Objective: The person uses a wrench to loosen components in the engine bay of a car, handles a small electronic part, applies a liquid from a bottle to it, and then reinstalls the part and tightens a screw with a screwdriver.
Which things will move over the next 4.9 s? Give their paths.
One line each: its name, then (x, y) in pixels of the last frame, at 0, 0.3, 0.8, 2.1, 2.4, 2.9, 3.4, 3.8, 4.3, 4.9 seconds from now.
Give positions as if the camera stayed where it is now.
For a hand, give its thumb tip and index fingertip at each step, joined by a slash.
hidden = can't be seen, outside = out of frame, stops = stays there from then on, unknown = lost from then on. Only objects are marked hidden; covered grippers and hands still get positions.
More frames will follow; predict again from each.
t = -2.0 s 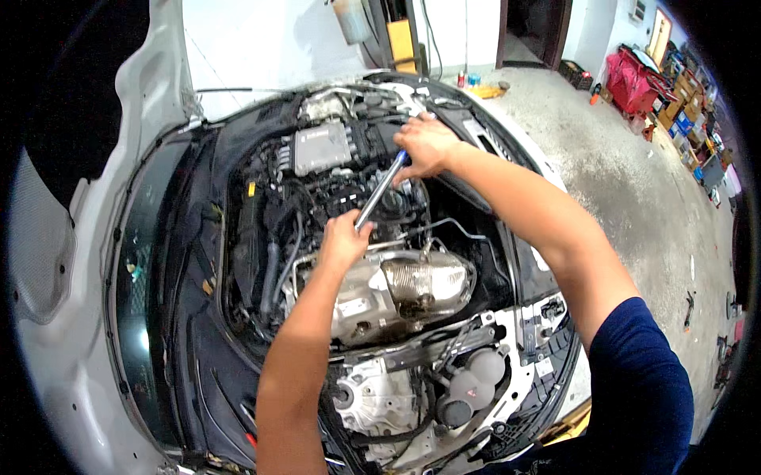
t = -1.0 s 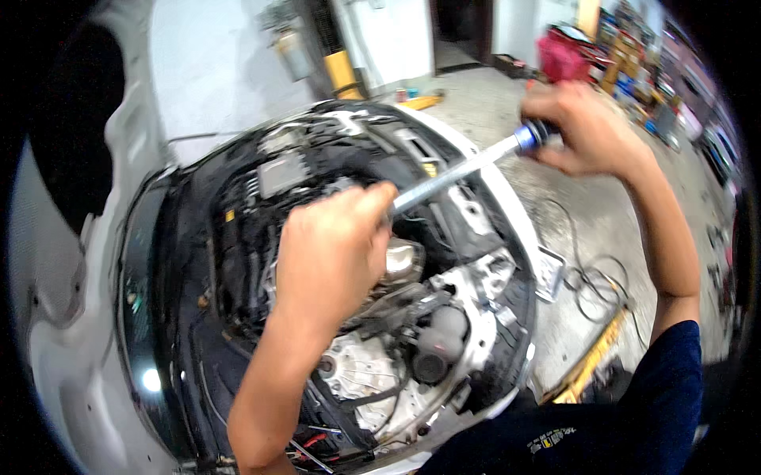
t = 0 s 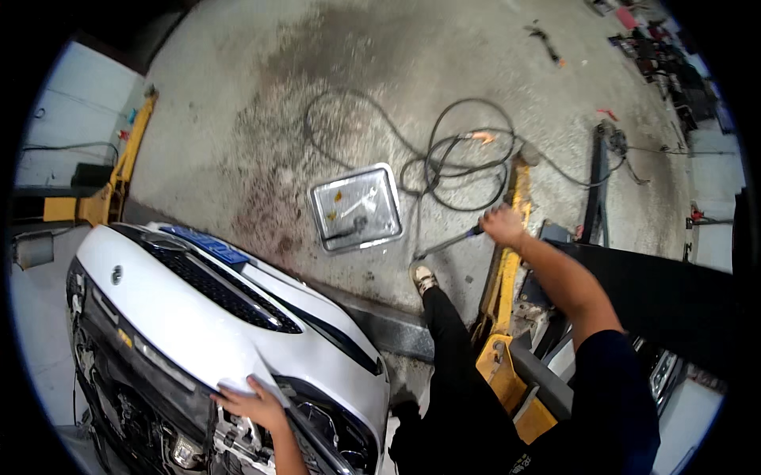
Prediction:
black ignition coil with long rubber boot: (350, 229) (350, 229) (350, 229) (272, 443) outside outside outside outside (306, 473) (227, 463)
left hand: (246, 378)/(217, 387) (244, 398)/(220, 406) (239, 392)/(219, 392) outside unknown
right hand: (489, 227)/(488, 222) (470, 220)/(469, 216) (359, 229)/(376, 217) outside unknown

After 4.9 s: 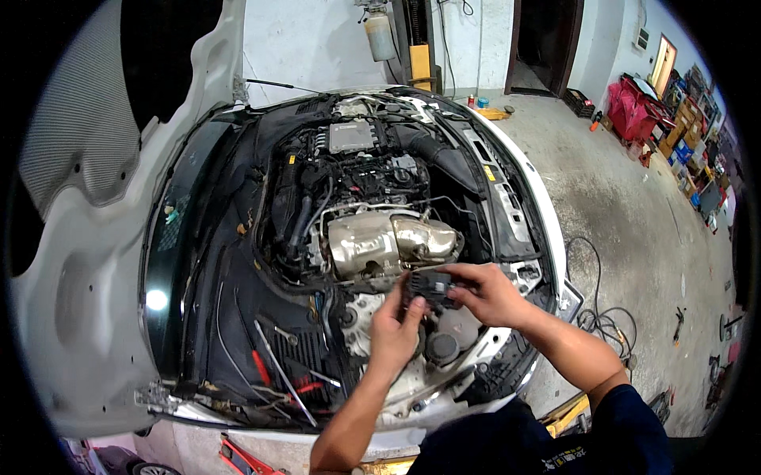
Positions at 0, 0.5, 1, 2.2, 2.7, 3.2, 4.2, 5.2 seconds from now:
black ignition coil with long rubber boot: (428, 290) (333, 167) (332, 168) (345, 180) (343, 191) stops
left hand: (420, 298)/(410, 276) (328, 178)/(320, 175) (329, 179)/(324, 178) (335, 181)/(332, 180) (316, 173)/(326, 173) (343, 196)/(339, 185) (341, 201)/(338, 188) (339, 203)/(339, 190)
right hand: (453, 293)/(440, 270) (333, 175)/(342, 174) (331, 173)/(338, 175) (339, 177)/(353, 177) (343, 189)/(352, 191) (350, 197)/(353, 194) (357, 169)/(358, 169) (348, 196)/(343, 196)

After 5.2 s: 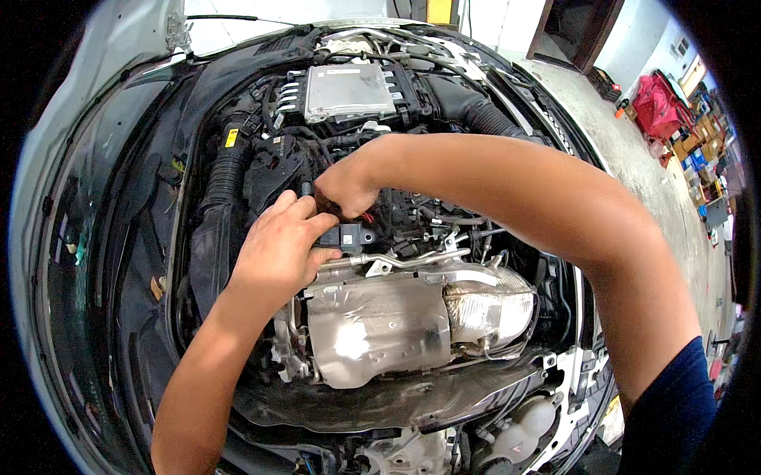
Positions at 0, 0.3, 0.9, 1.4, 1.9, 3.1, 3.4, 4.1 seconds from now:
black ignition coil with long rubber boot: (342, 236) (341, 236) (337, 235) (336, 236) (346, 218) (323, 227) (309, 228) (318, 229)
left hand: (333, 254)/(331, 219) (332, 254)/(327, 221) (328, 251)/(319, 221) (324, 252)/(314, 222) (333, 233)/(327, 201) (320, 235)/(317, 198) (307, 238)/(304, 202) (325, 249)/(310, 216)
right hand: (349, 218)/(338, 212) (357, 221)/(343, 209) (390, 215)/(368, 200) (389, 226)/(380, 213) (422, 249)/(426, 229) (601, 384)/(598, 381) stops

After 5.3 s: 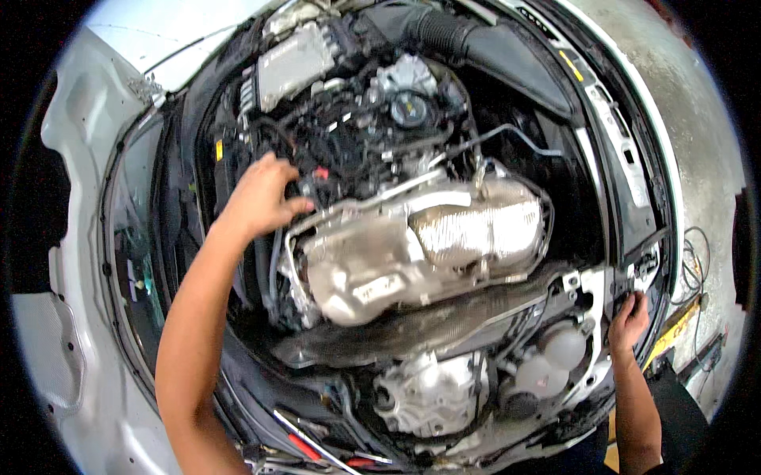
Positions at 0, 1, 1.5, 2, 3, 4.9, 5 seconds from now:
black ignition coil with long rubber boot: (309, 190) (289, 204) (277, 212) (297, 196) (322, 166) hidden hidden
left hand: (305, 208)/(291, 182) (326, 192)/(314, 184) (388, 286)/(436, 301) (209, 348)/(222, 348) (217, 359)/(231, 358) unknown
right hand: (633, 295)/(633, 293) (643, 283)/(646, 278) (410, 347)/(378, 333) (305, 219)/(287, 179) (334, 189)/(323, 164) unknown

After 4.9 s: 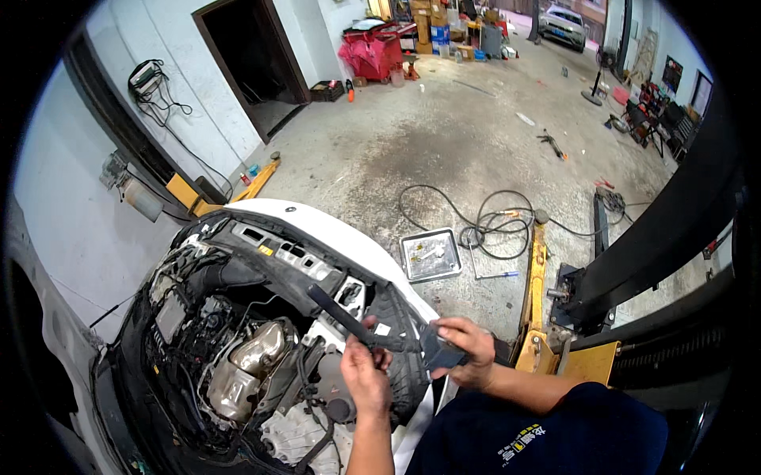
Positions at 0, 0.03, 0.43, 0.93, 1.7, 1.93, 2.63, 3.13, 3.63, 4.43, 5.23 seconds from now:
black ignition coil with long rubber boot: (398, 343) (407, 335) (490, 218) (525, 165) (459, 58) (447, 49) (388, 35) (373, 26) (371, 22) (368, 26) (369, 30)
yellow pump oil can with long spout: hidden hidden hidden hidden hidden hidden (391, 16) (391, 16) (393, 22) (377, 9) (374, 10)
left hand: (346, 336)/(369, 322) (362, 326)/(383, 313) (479, 201)/(480, 209) (528, 162)/(520, 158) (468, 57)/(463, 62) (457, 51)/(451, 53) (396, 35)/(391, 37) (380, 26)/(378, 29) (378, 22)/(376, 25) (377, 24)/(371, 29) (378, 28)/(371, 32)
right hand: (427, 377)/(438, 326) (434, 371)/(446, 320) (513, 244)/(508, 221) (530, 183)/(533, 169) (465, 65)/(469, 58) (453, 56)/(457, 49) (418, 36)/(420, 35) (402, 20)/(406, 22) (394, 20)/(399, 23) (381, 14)/(374, 17) (377, 17)/(369, 19)

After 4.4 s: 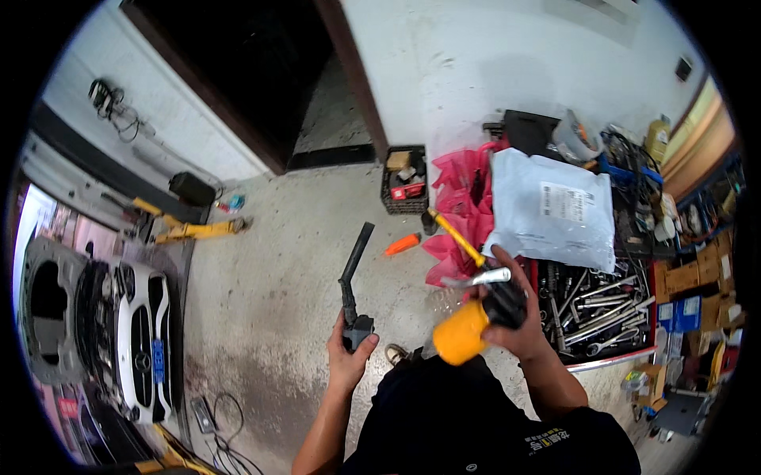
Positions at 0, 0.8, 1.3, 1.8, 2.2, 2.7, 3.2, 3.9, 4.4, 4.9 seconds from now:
black ignition coil with long rubber boot: (348, 297) (305, 321) (312, 325) (315, 326) (318, 326) (320, 329) (331, 348) (407, 305) (410, 314) (288, 386)
yellow pump oil can with long spout: (473, 324) (376, 345) (383, 339) (386, 342) (390, 343) (392, 348) (508, 300) (651, 241) (645, 234) (645, 234)
left hand: (380, 334)/(355, 307) (336, 354)/(307, 329) (337, 367)/(313, 336) (340, 368)/(316, 337) (341, 368)/(319, 338) (341, 370)/(320, 341) (305, 355)/(339, 350) (370, 332)/(404, 326) (396, 365)/(405, 337) (313, 434)/(290, 395)
right hand: (480, 336)/(481, 274) (382, 343)/(372, 286) (382, 347)/(371, 295) (386, 349)/(368, 306) (388, 350)/(370, 310) (389, 357)/(370, 319) (508, 299)/(529, 258) (652, 224)/(667, 219) (504, 269)/(500, 231) (309, 346)/(311, 339)

